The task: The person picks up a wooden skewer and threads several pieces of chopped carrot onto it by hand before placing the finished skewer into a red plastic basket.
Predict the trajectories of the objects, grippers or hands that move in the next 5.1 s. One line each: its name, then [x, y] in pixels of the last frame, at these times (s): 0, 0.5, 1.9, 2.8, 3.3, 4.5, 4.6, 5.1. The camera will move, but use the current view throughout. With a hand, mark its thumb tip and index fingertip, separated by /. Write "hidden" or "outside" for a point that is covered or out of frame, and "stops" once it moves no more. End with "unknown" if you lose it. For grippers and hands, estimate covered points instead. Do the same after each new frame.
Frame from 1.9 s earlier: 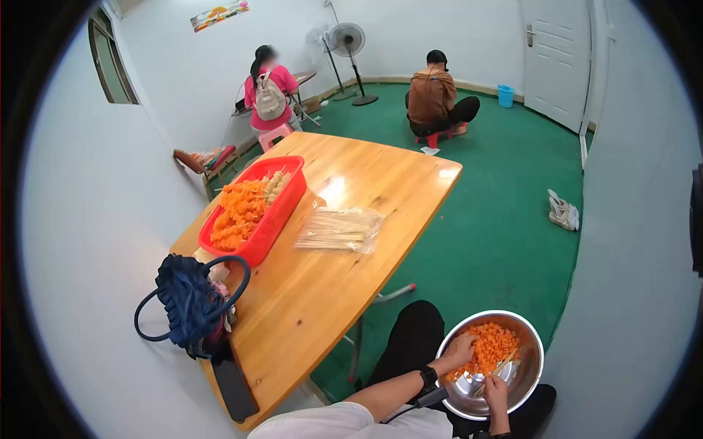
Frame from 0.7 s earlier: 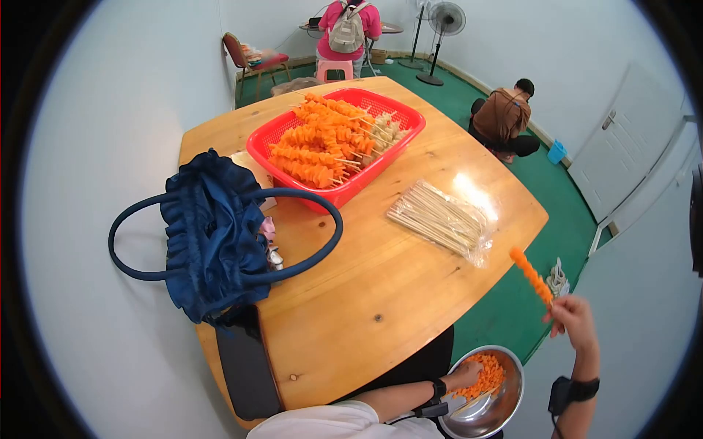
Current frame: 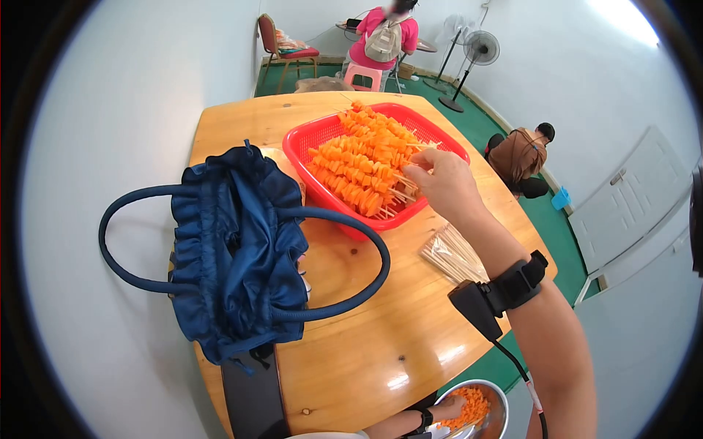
skewer full of carrot pieces: [368, 156] [404, 179] hidden hidden hidden hidden hidden hidden
left hand: [458, 408]/[458, 407] [461, 415]/[459, 420] [480, 419]/[486, 415] [479, 400]/[478, 398] stops
right hand: [411, 167]/[417, 167] [558, 312]/[553, 311] outside [479, 435]/[472, 438] stops

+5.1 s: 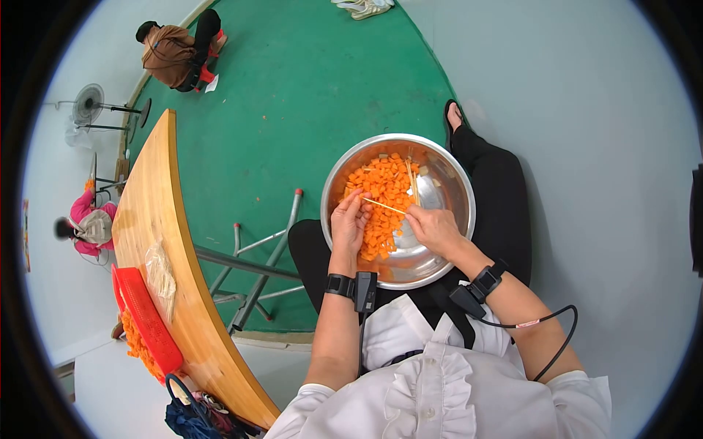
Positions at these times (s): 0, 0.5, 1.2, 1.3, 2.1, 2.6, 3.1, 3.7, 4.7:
left hand: [357, 197]/[360, 190] [356, 198]/[360, 192] [357, 197]/[361, 192] [358, 198]/[362, 192] [362, 200]/[367, 194] [361, 204]/[366, 198] [361, 205]/[366, 199] [368, 208]/[375, 206] [369, 209]/[375, 204]
right hand: [409, 216]/[414, 218] [409, 217]/[413, 219] [409, 216]/[415, 218] [409, 216]/[415, 218] [411, 218]/[415, 219] [407, 221]/[407, 226] stops

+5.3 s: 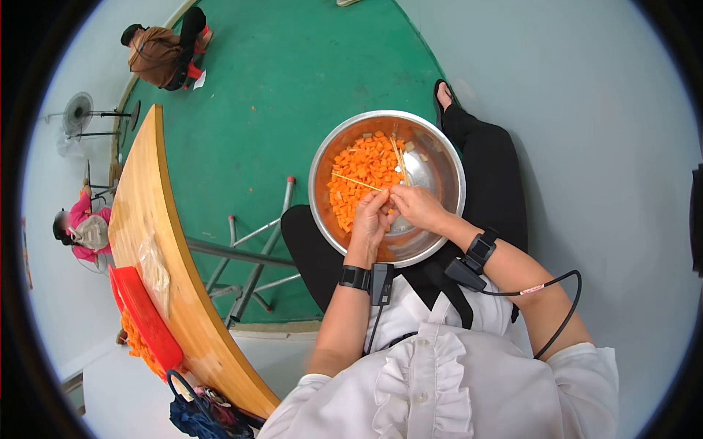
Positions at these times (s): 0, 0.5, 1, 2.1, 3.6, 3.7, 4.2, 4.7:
thin wooden skewer: [364, 184] [362, 182] [364, 183] [378, 175] [370, 190] stops
left hand: [381, 190]/[385, 190] [376, 188]/[382, 185] [382, 189]/[385, 191] [352, 172]/[348, 165] [342, 183]/[346, 181] [342, 184]/[344, 181] [343, 183]/[340, 176] [342, 182]/[337, 177]
right hand: [394, 195]/[395, 198] [393, 196]/[392, 197] [393, 199]/[391, 198] [405, 191]/[409, 196] [399, 203]/[406, 206] stops

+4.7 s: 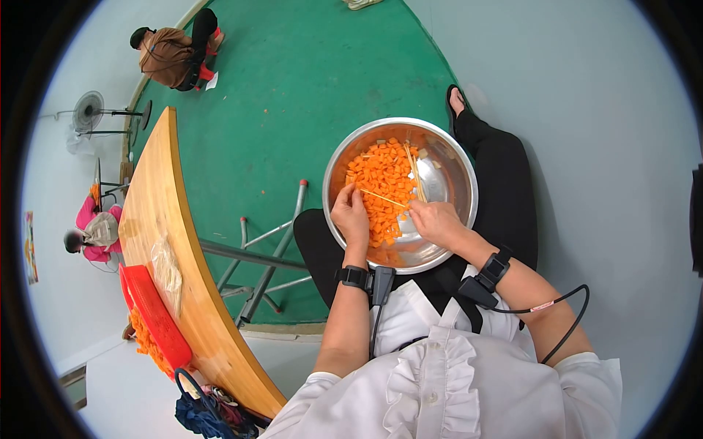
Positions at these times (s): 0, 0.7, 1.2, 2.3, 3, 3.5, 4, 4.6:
small carrot piece: [358, 187] [359, 189] [365, 189] [400, 198] [407, 199] [403, 208] stops
left hand: [355, 188]/[351, 184] [356, 189]/[355, 187] [362, 191]/[360, 187] [387, 202]/[389, 195] [359, 194]/[358, 186] [351, 193]/[350, 184] [353, 193]/[350, 185] [356, 196]/[354, 187]

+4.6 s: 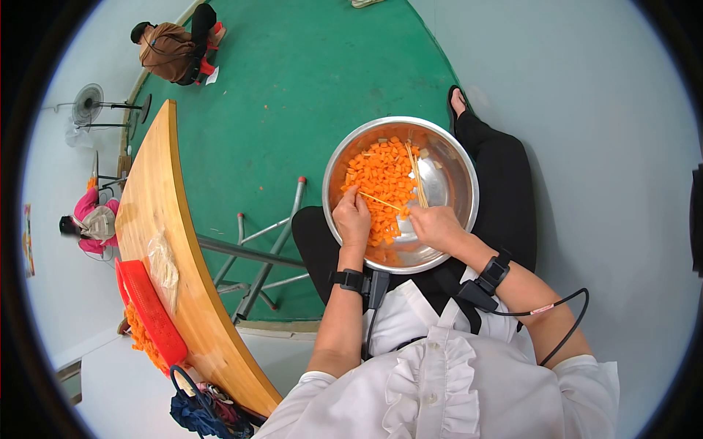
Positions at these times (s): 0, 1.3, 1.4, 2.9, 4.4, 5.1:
thin wooden skewer: [383, 202] [391, 188] [390, 185] [380, 187] [379, 194] [381, 195]
small carrot piece: [405, 212] [410, 199] [410, 197] [407, 200] [403, 204] [404, 206]
small carrot piece: [357, 191] [404, 197] [406, 194] [402, 198] [399, 202] [400, 204]
left hand: [356, 195]/[354, 185] [395, 205]/[401, 194] [389, 202]/[394, 191] [352, 182]/[352, 174] stops
right hand: [413, 218]/[419, 220] [415, 206]/[420, 209] [415, 204]/[419, 207] [412, 207]/[416, 209] [411, 212]/[417, 216] [412, 214]/[418, 216]

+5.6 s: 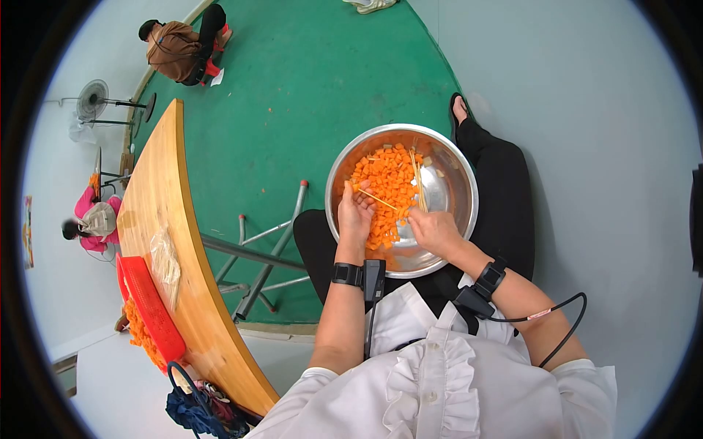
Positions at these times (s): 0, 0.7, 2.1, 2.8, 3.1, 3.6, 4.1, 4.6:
thin wooden skewer: [382, 202] [380, 210] [386, 199] [397, 185] [386, 200] stops
small carrot piece: [404, 213] [400, 222] [405, 212] [417, 201] [408, 210] stops
small carrot piece: [400, 211] [397, 220] [402, 209] [414, 198] [404, 209] stops
small carrot piece: [356, 188] [358, 193] [398, 208] [410, 196] [400, 206] stops
left hand: [347, 184]/[365, 182] [350, 190]/[364, 192] [388, 204]/[404, 203] [379, 198]/[374, 191] [360, 194]/[357, 186] stops
right hand: [410, 221]/[417, 222] [406, 227]/[409, 230] [412, 215]/[411, 222] [423, 207]/[423, 212] [415, 218]/[420, 220] stops

